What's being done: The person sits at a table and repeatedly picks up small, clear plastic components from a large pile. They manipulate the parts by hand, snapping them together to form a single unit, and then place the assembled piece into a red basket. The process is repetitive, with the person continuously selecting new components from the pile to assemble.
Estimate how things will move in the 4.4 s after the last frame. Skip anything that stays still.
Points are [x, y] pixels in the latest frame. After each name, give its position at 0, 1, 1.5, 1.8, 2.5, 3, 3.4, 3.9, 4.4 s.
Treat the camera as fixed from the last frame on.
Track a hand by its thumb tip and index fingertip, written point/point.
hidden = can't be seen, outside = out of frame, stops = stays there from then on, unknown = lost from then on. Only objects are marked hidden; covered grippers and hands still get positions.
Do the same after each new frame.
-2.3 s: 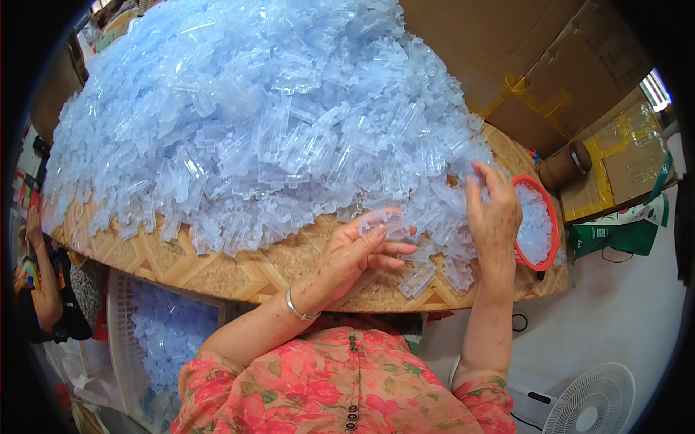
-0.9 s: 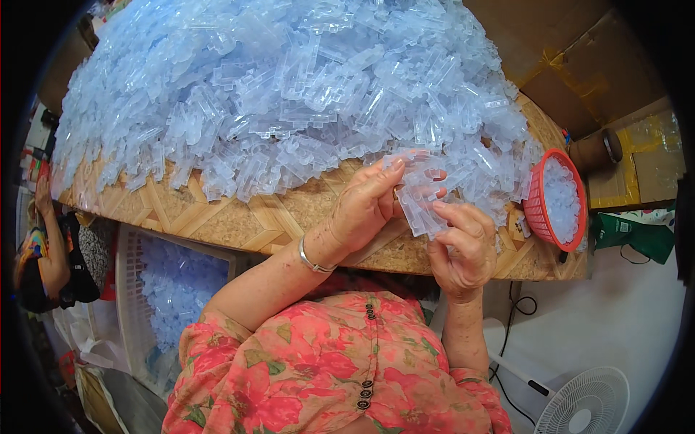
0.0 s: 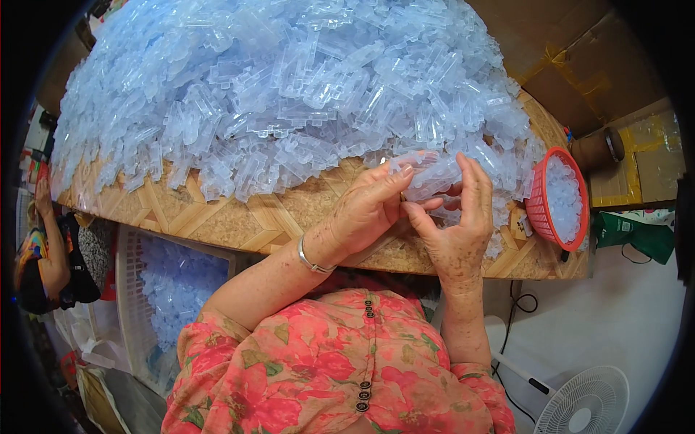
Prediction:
clear plastic shell assembly: [413, 166] [414, 164] [417, 166] [421, 169] [419, 168] [421, 168] [418, 171] [424, 195] [425, 210]
clear plastic half shell: [434, 179] [425, 182] [433, 189] [474, 174] [471, 188] [472, 187] [465, 183] hidden hidden
left hand: [408, 164]/[433, 155] [388, 146]/[429, 147] [403, 165]/[433, 152] [403, 160]/[435, 155] [393, 148]/[435, 153] [393, 151]/[433, 153] [398, 162]/[423, 157] [414, 191]/[432, 185] [419, 207]/[436, 202]
right hand: [412, 201]/[458, 155] [438, 207]/[463, 161] [425, 206]/[455, 171] [468, 196]/[462, 185] [472, 207]/[456, 188] [466, 211]/[462, 187] [464, 222]/[457, 199] [541, 119]/[540, 107] [509, 99]/[515, 85]

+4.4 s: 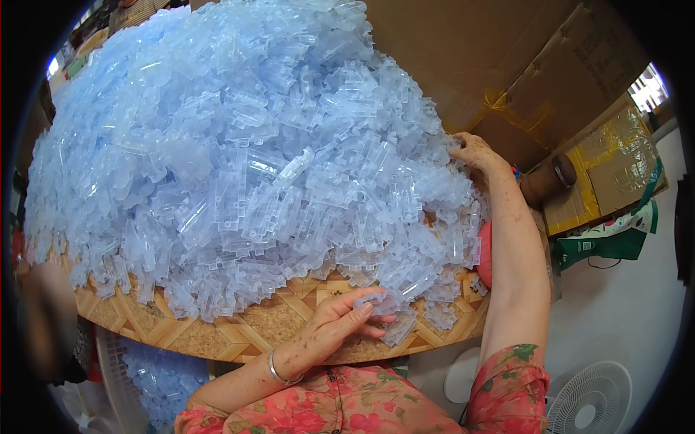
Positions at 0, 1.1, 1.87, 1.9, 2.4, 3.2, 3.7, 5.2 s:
clear plastic shell assembly: [375, 304] [371, 283] [379, 310] [380, 311] [376, 315] [368, 302] [371, 282] [371, 301]
left hand: [368, 304]/[385, 292] [346, 269]/[375, 265] [366, 290]/[389, 296] [366, 290]/[388, 296] [383, 316]/[383, 305] [367, 298]/[358, 295] [359, 288]/[362, 276] [350, 292]/[381, 258]
right hand: [452, 154]/[457, 136] [422, 302]/[393, 261] [448, 307]/[412, 276] [449, 307]/[413, 277] [438, 312]/[401, 292] [418, 312]/[431, 261] [371, 292]/[415, 252] [364, 320]/[390, 272]

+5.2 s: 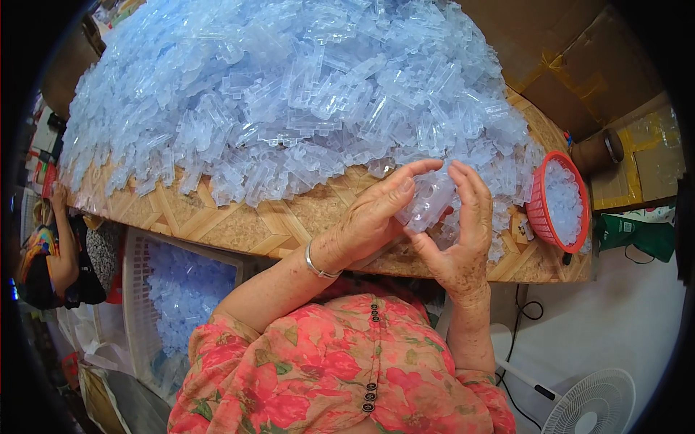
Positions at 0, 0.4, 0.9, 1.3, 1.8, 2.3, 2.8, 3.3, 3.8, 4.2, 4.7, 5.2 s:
clear plastic shell assembly: [427, 200] [428, 200] [426, 201] [429, 203] [431, 205] [436, 205] [432, 206] [434, 208] [442, 210] stops
left hand: [411, 177]/[441, 163] [419, 189]/[439, 161] [417, 191]/[441, 165] [422, 196]/[444, 168] [421, 196]/[444, 174] [422, 192]/[448, 173] [423, 198]/[448, 176] [423, 199]/[447, 177] [427, 208]/[454, 185] [427, 212]/[452, 180] [433, 224]/[449, 178] [429, 223]/[452, 181]
right hand: [415, 225]/[450, 167] [417, 223]/[453, 168] [413, 225]/[448, 173] [412, 229]/[450, 173] [406, 232]/[453, 175] [404, 231]/[461, 179] unknown

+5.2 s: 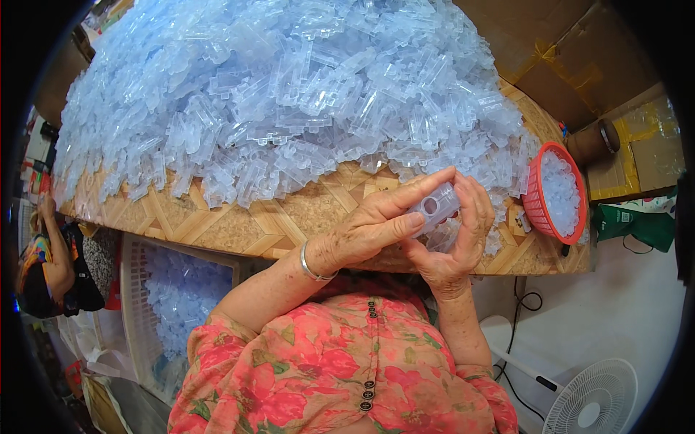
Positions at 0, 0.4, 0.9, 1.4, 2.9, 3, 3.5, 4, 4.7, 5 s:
clear plastic shell assembly: [434, 207] [429, 211] [429, 232] [391, 224] [392, 221] [393, 223] [398, 224] [388, 203] [400, 205] [386, 201]
left hand: [424, 218]/[447, 175] [430, 238]/[447, 177] [410, 239]/[433, 205] [382, 237]/[391, 214] [385, 236]/[394, 206] [387, 238]/[395, 207] [388, 236]/[396, 206] [378, 217]/[382, 189] [390, 217]/[388, 192] [382, 214]/[383, 188]
right hand: [401, 226]/[456, 184] [405, 227]/[452, 189] [421, 246]/[442, 216] [435, 227]/[455, 193] [544, 127]/[537, 116] [531, 113]/[526, 106] [513, 93]/[522, 94] [416, 233]/[421, 231] [412, 239]/[406, 232] [418, 230]/[408, 219]

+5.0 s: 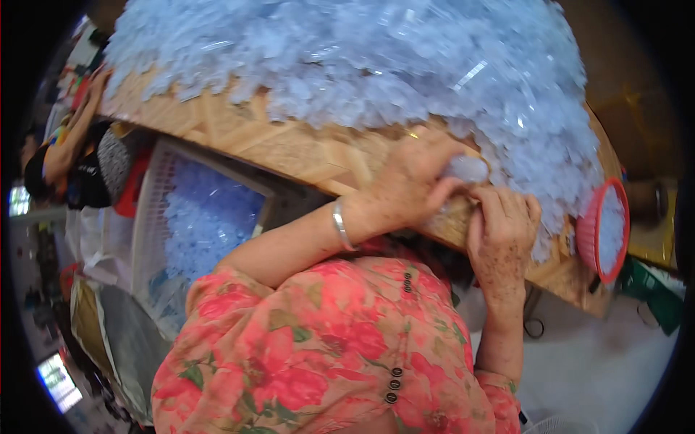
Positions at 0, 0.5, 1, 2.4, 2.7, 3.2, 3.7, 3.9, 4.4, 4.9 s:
clear plastic shell assembly: [465, 168] [469, 171] [477, 181] [477, 181] [482, 186] [467, 179] [481, 188] [480, 186] [466, 189] [467, 189]
left hand: [456, 180]/[467, 154] [456, 183]/[466, 154] [462, 194]/[470, 164] [463, 192]/[475, 166] [464, 197]/[479, 167] [455, 190]/[467, 163] [465, 199]/[473, 175] [466, 195]/[475, 174] [454, 201]/[465, 181] [465, 202]/[464, 176]
right hand: [484, 209]/[479, 194] [451, 216]/[457, 195] [492, 196]/[496, 173] [488, 192]/[489, 164] [493, 200]/[497, 179] [480, 196]/[491, 177] [482, 194]/[489, 180] [480, 182]/[485, 172] [467, 197]/[476, 186] [482, 189]/[479, 174]

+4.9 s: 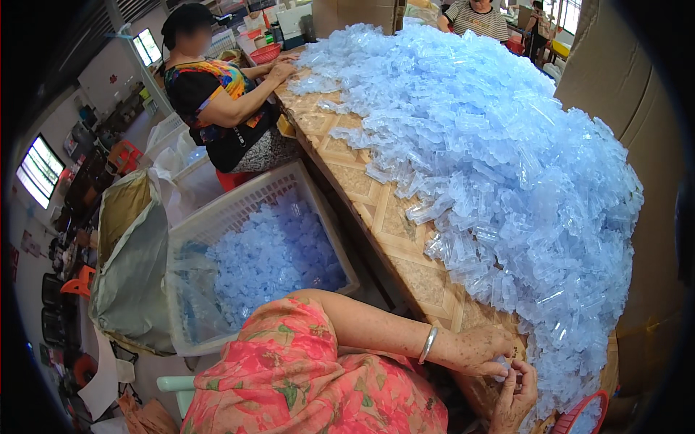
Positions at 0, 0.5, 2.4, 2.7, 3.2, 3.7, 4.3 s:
clear plastic shell assembly: [503, 367] [503, 365] [286, 214] hidden hidden hidden hidden
left hand: [496, 375]/[505, 358] [502, 372]/[504, 362] [293, 215]/[286, 200] [318, 105]/[319, 88] [453, 204]/[471, 194] [452, 309]/[482, 296] [447, 310]/[482, 293]
right hand: [512, 370]/[516, 360] [514, 367]/[514, 359] [528, 396]/[531, 387] [534, 398]/[536, 392] [527, 409]/[533, 402] [448, 432]/[417, 399] [488, 412]/[477, 392]

